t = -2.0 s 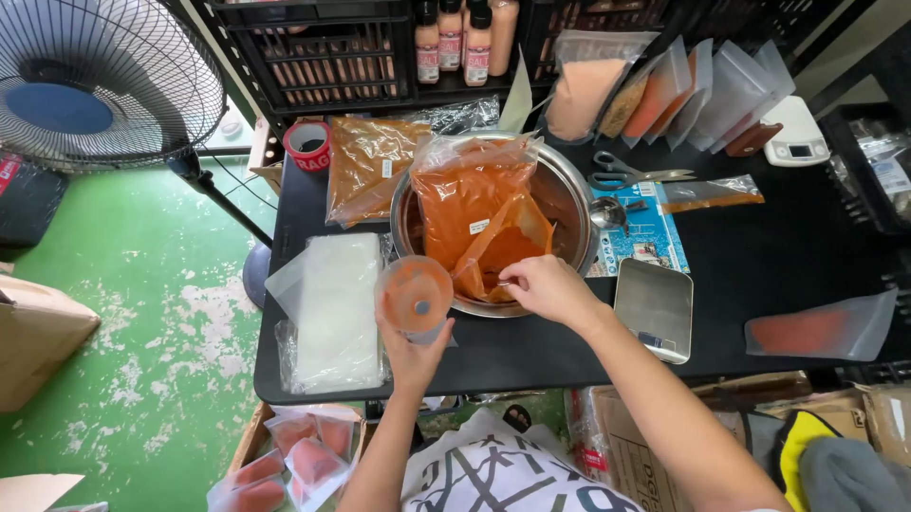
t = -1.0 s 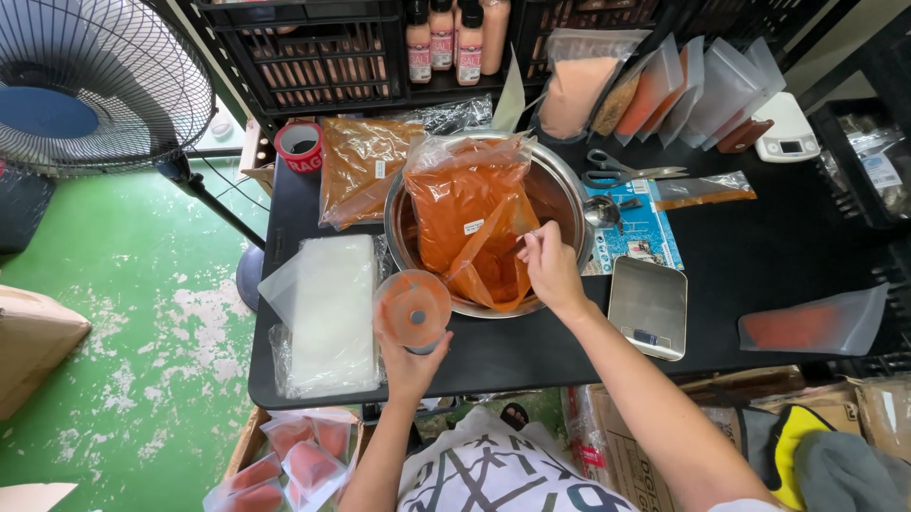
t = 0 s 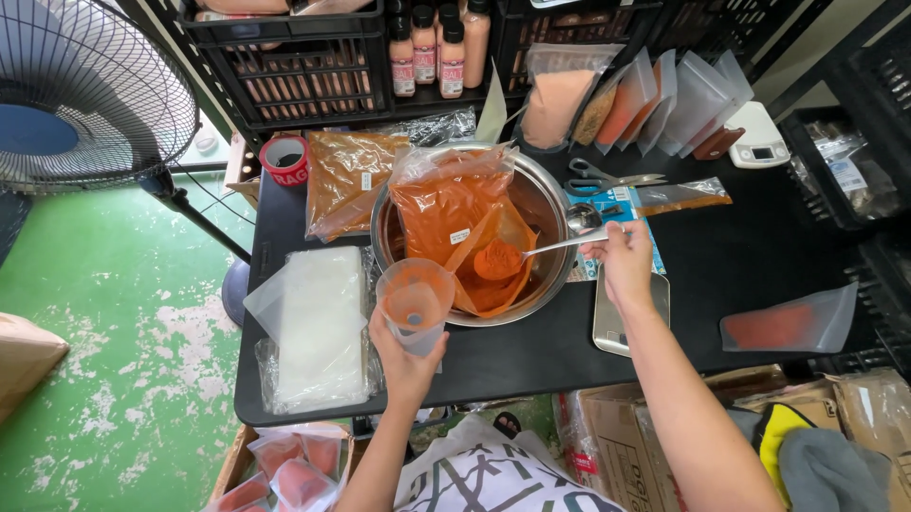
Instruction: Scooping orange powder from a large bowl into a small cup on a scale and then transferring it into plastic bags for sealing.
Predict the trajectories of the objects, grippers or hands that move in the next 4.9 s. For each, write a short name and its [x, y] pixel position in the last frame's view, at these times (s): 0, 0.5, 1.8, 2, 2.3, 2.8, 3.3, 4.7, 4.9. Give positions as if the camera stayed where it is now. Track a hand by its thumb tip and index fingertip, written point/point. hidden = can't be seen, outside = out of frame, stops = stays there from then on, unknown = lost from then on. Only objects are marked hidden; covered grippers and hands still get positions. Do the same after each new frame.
translucent plastic funnel: [416, 293] [433, 286] [425, 321] stops
long metal spoon: [548, 247] [541, 224] [474, 342] [473, 339] [466, 357] [525, 259] [520, 261] [551, 244] [527, 252]
frosted zip pouch: [417, 337] [429, 329] [422, 362] stops
left hand: [446, 335]/[381, 298] [457, 333]/[393, 293] [449, 348]/[387, 312] stops
right hand: [612, 222]/[610, 224] [619, 189]/[617, 192] [516, 340]/[516, 346] [506, 356]/[507, 356] [515, 384]/[512, 377] [582, 269]/[563, 273] [519, 260]/[524, 267] [619, 217]/[625, 225] [595, 217]/[601, 223]

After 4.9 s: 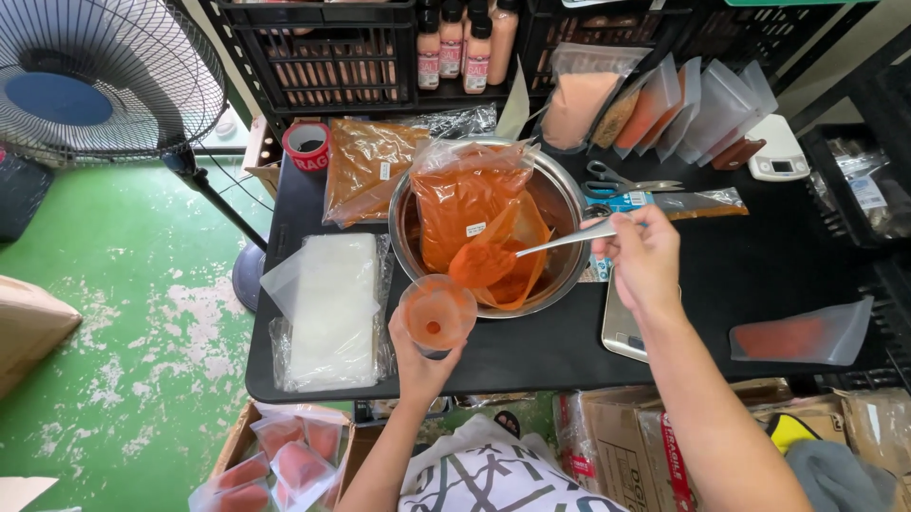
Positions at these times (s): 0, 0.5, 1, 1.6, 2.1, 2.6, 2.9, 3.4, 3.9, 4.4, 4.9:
long metal spoon: [544, 246] [490, 291] [492, 302] [491, 317] [481, 332] [476, 344] [536, 250] [528, 261] [519, 263] [560, 262] [553, 250]
right hand: [614, 215]/[619, 221] [546, 269]/[549, 286] [530, 295]/[536, 310] [540, 312]/[543, 327] [511, 357]/[514, 359] [516, 376]/[517, 370] [595, 259]/[594, 269] [527, 257]/[533, 265] [562, 251]/[560, 257] [625, 249]/[627, 254] [629, 224]/[637, 230]

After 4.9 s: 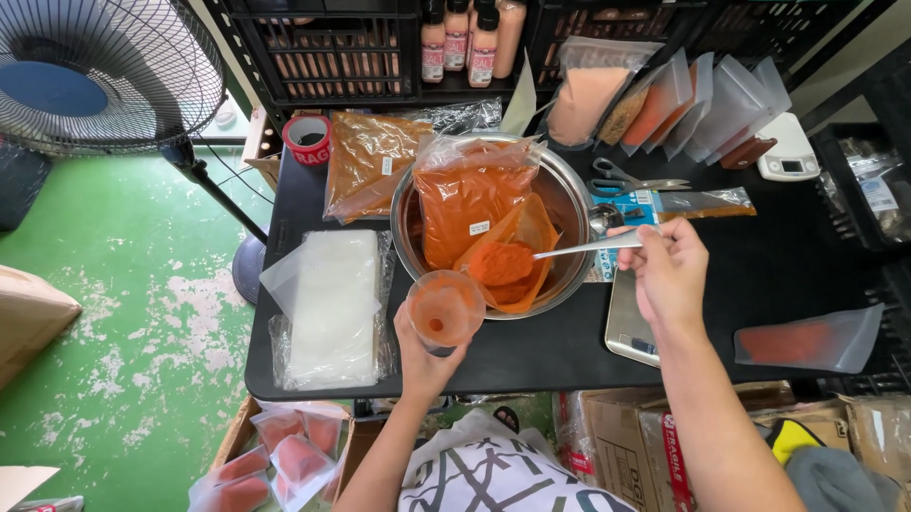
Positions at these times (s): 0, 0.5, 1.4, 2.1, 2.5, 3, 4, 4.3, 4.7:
translucent plastic funnel: [444, 307] [443, 313] [444, 314] [444, 315] [443, 314] [442, 316] [442, 318] [436, 333] [404, 295]
long metal spoon: [561, 252] [494, 296] [490, 327] [478, 345] [483, 336] [476, 356] [528, 254] [521, 270] [546, 270]
frosted zip pouch: [440, 348] [438, 353] [438, 355] [436, 356] [436, 356] [435, 358] [436, 360] [434, 373] [430, 345]
left hand: [469, 336]/[412, 292] [466, 339]/[409, 293] [463, 341]/[409, 298] [465, 343]/[413, 303] [463, 342]/[415, 303] [461, 344]/[413, 305] [459, 344]/[405, 300] [464, 347]/[415, 307] [438, 344]/[401, 300]
right hand: [640, 227]/[648, 233] [550, 280]/[555, 295] [513, 339]/[517, 346] [520, 381]/[528, 381] [526, 371]/[537, 372] [533, 390]/[539, 386] [538, 250]/[540, 258] [518, 266]/[522, 276] [608, 266]/[608, 273]

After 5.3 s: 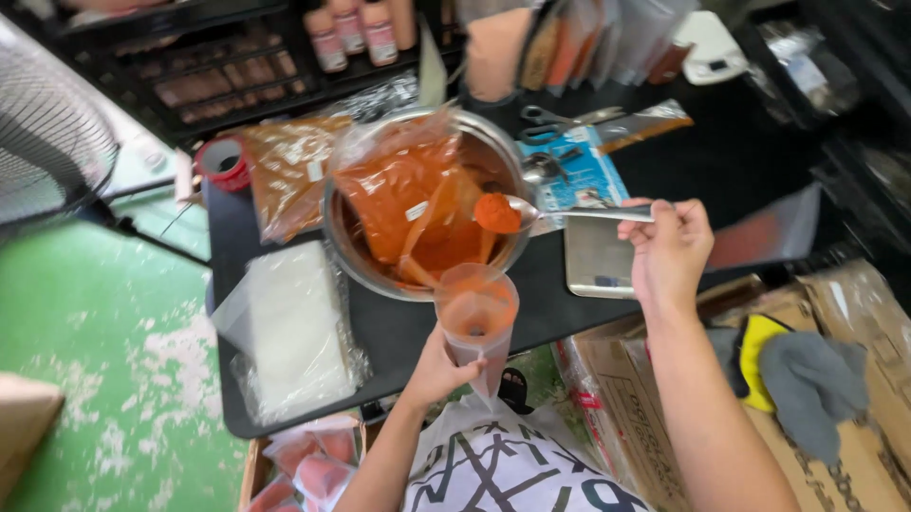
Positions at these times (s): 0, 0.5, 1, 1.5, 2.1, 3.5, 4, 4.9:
translucent plastic funnel: [477, 300] [649, 204] [672, 184] [689, 167] [690, 173] [527, 98] [328, 194] [412, 148]
long metal spoon: [564, 213] [767, 201] [760, 198] [769, 194] [767, 202] [704, 186] [448, 225] [535, 228]
frosted zip pouch: [481, 358] [623, 236] [648, 217] stops
left hand: [487, 359]/[468, 295] [641, 243]/[625, 179] [672, 227]/[645, 128] [679, 210]/[656, 102] [683, 216]/[662, 107] [543, 143]/[448, 82] [364, 219]/[238, 200] [433, 178]/[327, 127]
right hand: [659, 202]/[663, 211] [910, 219]/outside [863, 222]/[846, 205] [884, 216]/[854, 203] [866, 221]/[823, 219] [875, 201]/[838, 199] [452, 230]/[448, 223] [615, 212]/[599, 210]

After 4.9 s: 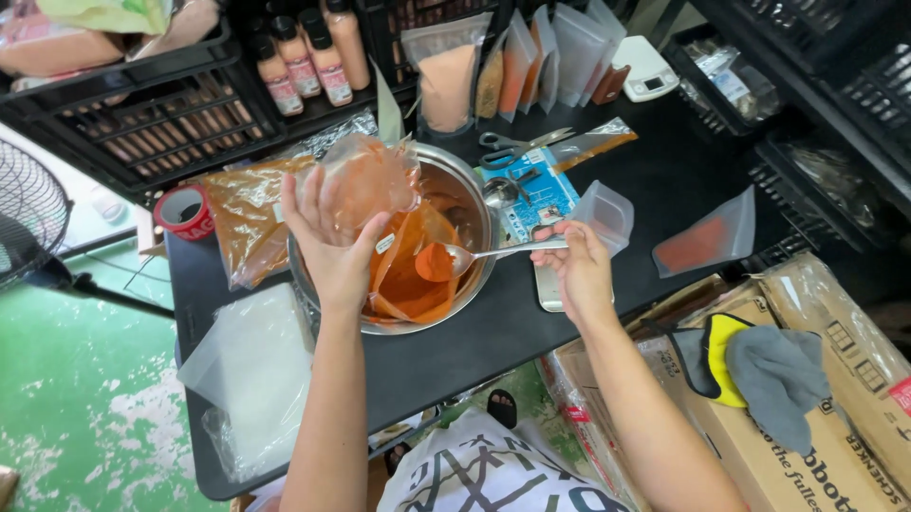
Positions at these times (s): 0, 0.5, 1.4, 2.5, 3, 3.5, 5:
translucent plastic funnel: [367, 188] [561, 150] [633, 187] [640, 187] [640, 190] [640, 189] [637, 178]
long metal spoon: [498, 252] [653, 212] [676, 213] [685, 214] [686, 217] [686, 214] [698, 206]
left hand: [391, 215]/[281, 175] [562, 189]/[511, 113] [626, 227]/[609, 136] [633, 229]/[619, 137] [633, 233]/[619, 139] [632, 231]/[618, 140] [638, 220]/[608, 131]
right hand: [572, 230]/[556, 230] [802, 185]/[785, 179] [801, 212]/[770, 203] [819, 223]/[794, 214] [820, 231]/[796, 219] [825, 232]/[800, 219] [860, 231]/[838, 219]

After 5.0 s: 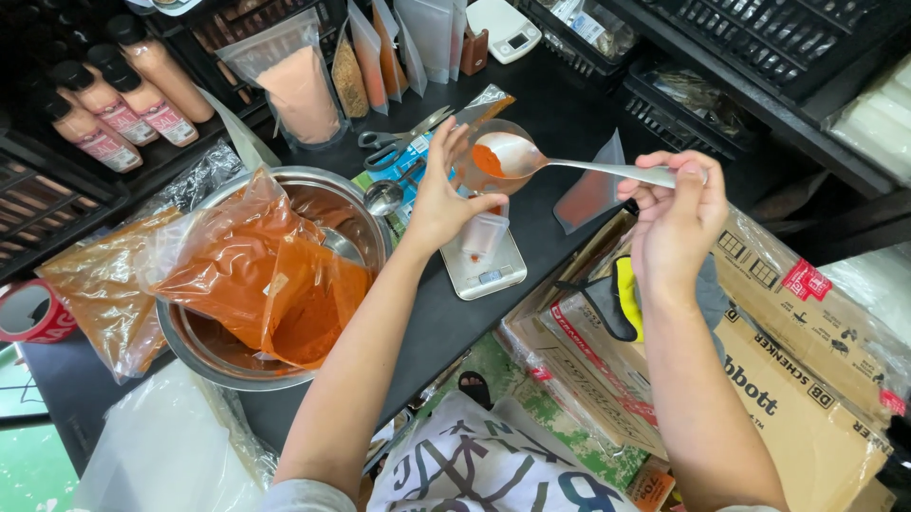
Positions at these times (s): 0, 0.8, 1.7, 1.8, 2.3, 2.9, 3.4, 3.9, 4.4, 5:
translucent plastic funnel: [492, 158] [159, 335] [222, 343] stops
long metal spoon: [572, 164] [369, 294] [337, 246] stops
frosted zip pouch: [483, 236] [483, 236] [481, 214] [469, 222] [428, 279] [420, 293] [438, 287] [533, 189] [558, 175] [558, 175]
gray cloth: [710, 299] [710, 299] [710, 299] [710, 299] [710, 299] [710, 299] [710, 299] [710, 299] [710, 299] [657, 287]
left hand: [506, 200]/[450, 116] [208, 336]/[89, 341] [293, 284]/[226, 253] [355, 272]/[316, 229] [381, 262]/[401, 247] [375, 257]/[393, 248] [394, 247]/[407, 245] [441, 231]/[438, 216] [513, 253]/[518, 240] [526, 303]/[529, 290]
right hand: [697, 167]/[675, 159] [387, 283]/[373, 289] [505, 219]/[504, 221] [506, 217]/[498, 219] [464, 275]/[436, 203] [380, 249]/[384, 252] [473, 249]/[482, 257] [548, 184]/[549, 190] [637, 244]/[662, 230] [641, 304]/[654, 271]

